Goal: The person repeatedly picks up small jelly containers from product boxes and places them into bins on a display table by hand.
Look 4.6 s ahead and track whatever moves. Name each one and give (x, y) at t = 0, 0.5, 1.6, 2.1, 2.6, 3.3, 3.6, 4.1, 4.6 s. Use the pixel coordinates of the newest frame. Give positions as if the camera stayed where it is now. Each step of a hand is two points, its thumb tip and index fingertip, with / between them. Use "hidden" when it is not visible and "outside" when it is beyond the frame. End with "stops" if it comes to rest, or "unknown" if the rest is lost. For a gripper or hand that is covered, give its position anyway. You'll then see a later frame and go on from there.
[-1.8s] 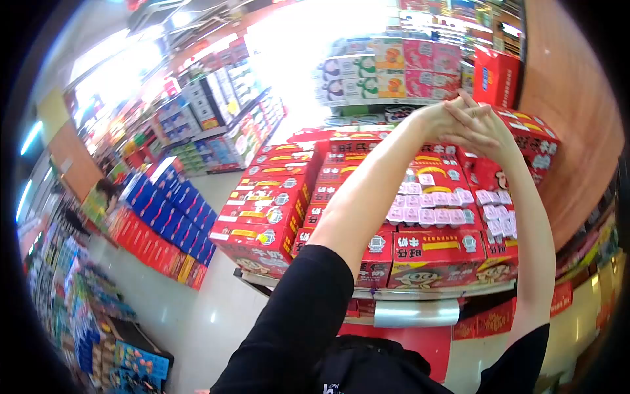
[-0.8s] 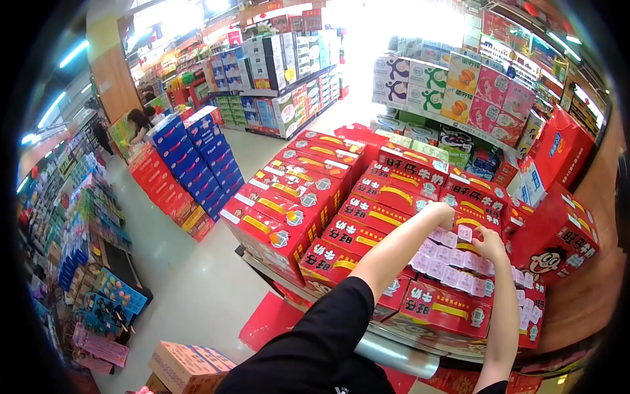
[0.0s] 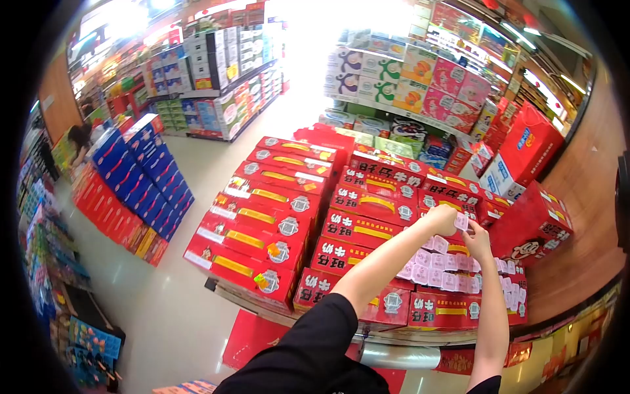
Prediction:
small purple jelly cup: (462, 223) (492, 232) outside hidden hidden hidden hidden hidden hidden
left hand: (452, 229)/(450, 223) (484, 236)/(478, 227) outside unknown
right hand: (463, 233)/(465, 221) (487, 241)/(493, 230) unknown

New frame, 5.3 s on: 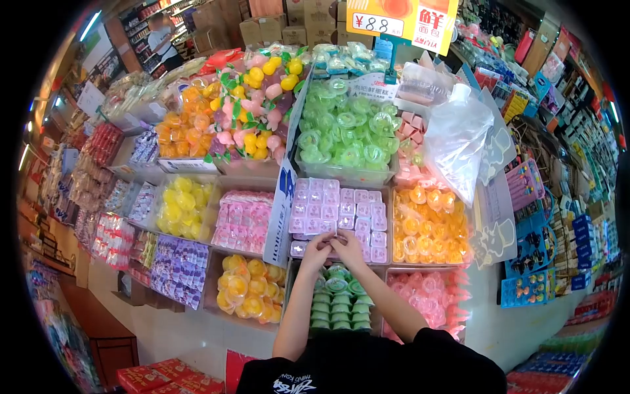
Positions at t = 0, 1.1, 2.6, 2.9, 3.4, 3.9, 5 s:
left hand: (332, 245)/(333, 233) (328, 357)/(338, 346) outside outside unknown
right hand: (331, 240)/(337, 231) (334, 354)/(324, 353) outside outside unknown

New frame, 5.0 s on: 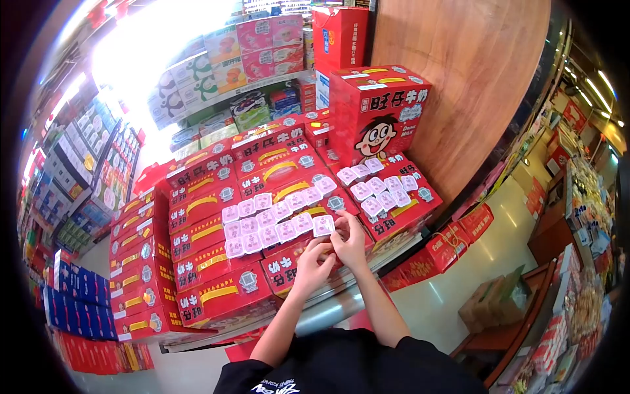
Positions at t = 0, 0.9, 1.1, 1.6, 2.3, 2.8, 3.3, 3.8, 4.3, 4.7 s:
small purple jelly cup: (323, 226) (348, 301) (362, 357) outside outside hidden hidden hidden hidden hidden
left hand: (332, 256)/(332, 247) (335, 307)/(339, 293) (345, 357)/(361, 346) outside outside unknown
right hand: (334, 233)/(338, 214) (345, 308)/(365, 288) (353, 360)/(376, 346) outside outside unknown

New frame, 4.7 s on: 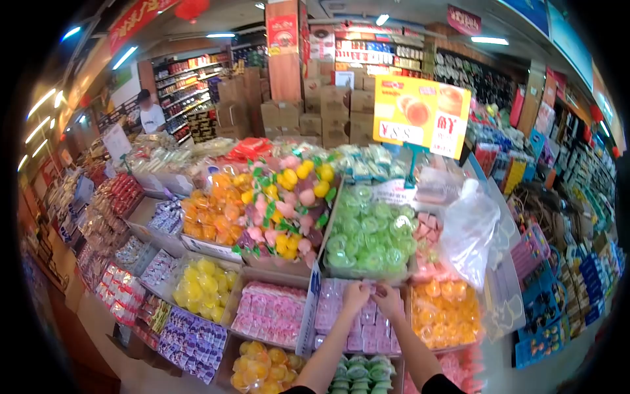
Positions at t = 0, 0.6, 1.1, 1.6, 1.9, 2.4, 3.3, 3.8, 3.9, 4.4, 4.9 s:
left hand: (367, 287)/(365, 288) (372, 334)/(372, 327) outside outside outside unknown
right hand: (371, 295)/(374, 283) (389, 309)/(389, 297) outside outside outside unknown

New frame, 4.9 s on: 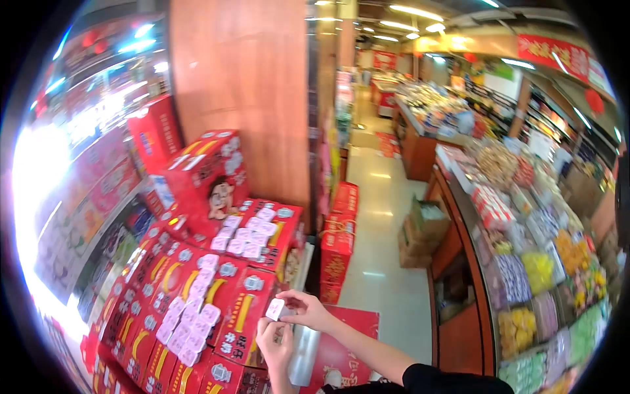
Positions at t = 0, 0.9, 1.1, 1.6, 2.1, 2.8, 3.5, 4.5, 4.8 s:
small purple jelly cup: (276, 309) (506, 379) (510, 380) (542, 377) (555, 369) (568, 362) (569, 352) hidden hidden
left hand: (287, 327)/(284, 328) (499, 383)/(502, 377) (502, 383)/(505, 377) (538, 378)/(540, 373) (552, 370)/(555, 365) (566, 362)/(569, 358) (565, 354)/(566, 351) (543, 370)/(543, 369) (538, 369)/(538, 369)
right hand: (284, 320)/(279, 298) (501, 388)/(509, 380) (506, 388)/(513, 380) (538, 384)/(544, 379) (551, 376)/(556, 371) (562, 370)/(567, 367) (566, 358)/(569, 356) (547, 377)/(549, 376) (541, 377)/(542, 375)

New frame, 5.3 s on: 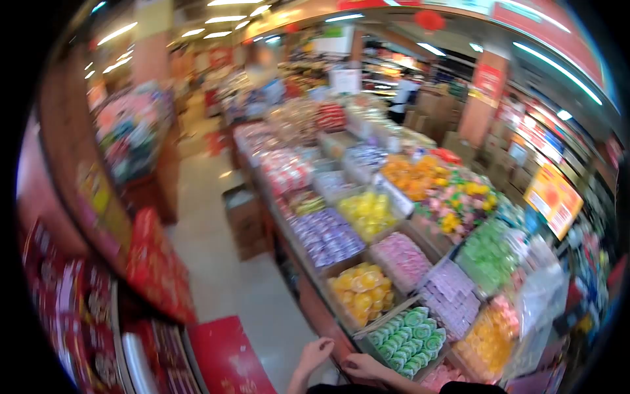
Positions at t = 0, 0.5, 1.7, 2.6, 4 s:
small purple jelly cup: hidden hidden hidden (79, 333) (363, 376)
left hand: (332, 345)/(332, 342) (261, 363)/(263, 359) unknown
right hand: (345, 370)/(343, 363) (284, 380)/(281, 375) unknown

